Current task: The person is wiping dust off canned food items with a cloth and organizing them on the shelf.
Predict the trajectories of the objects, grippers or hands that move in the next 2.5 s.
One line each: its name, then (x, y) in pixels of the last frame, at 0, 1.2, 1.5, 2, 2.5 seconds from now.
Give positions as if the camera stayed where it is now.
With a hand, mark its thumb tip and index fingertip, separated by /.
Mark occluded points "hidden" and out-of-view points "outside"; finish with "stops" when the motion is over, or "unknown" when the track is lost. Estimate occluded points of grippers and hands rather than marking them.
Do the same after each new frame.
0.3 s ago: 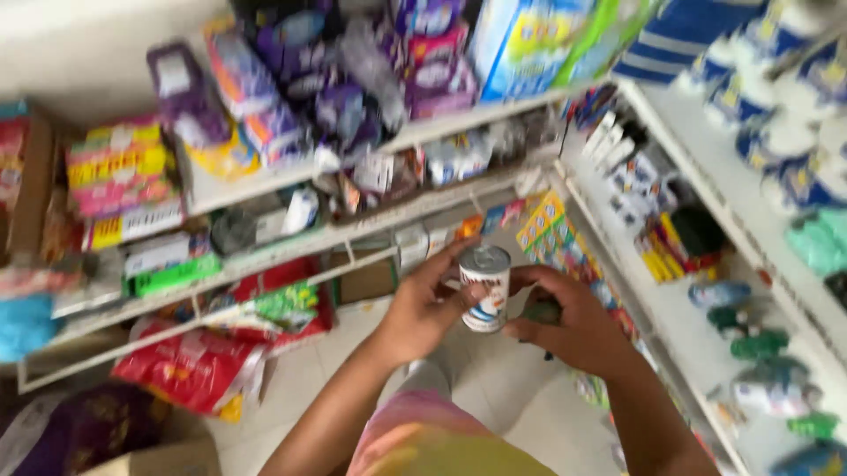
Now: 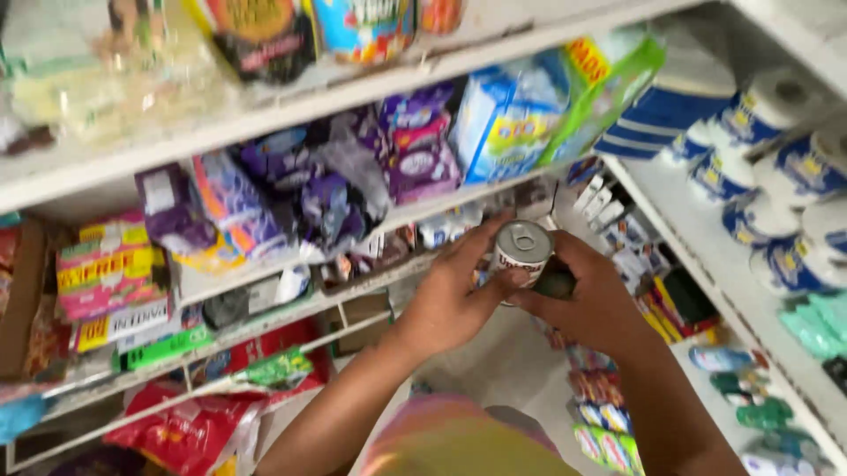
white Uni-Pak mackerel can: (520, 260) outside outside outside outside
dark green cloth: (556, 282) outside outside outside outside
left hand: (521, 280)/(506, 212) (514, 25)/outside (515, 37)/outside stops
right hand: (516, 302)/(523, 258) outside outside outside outside

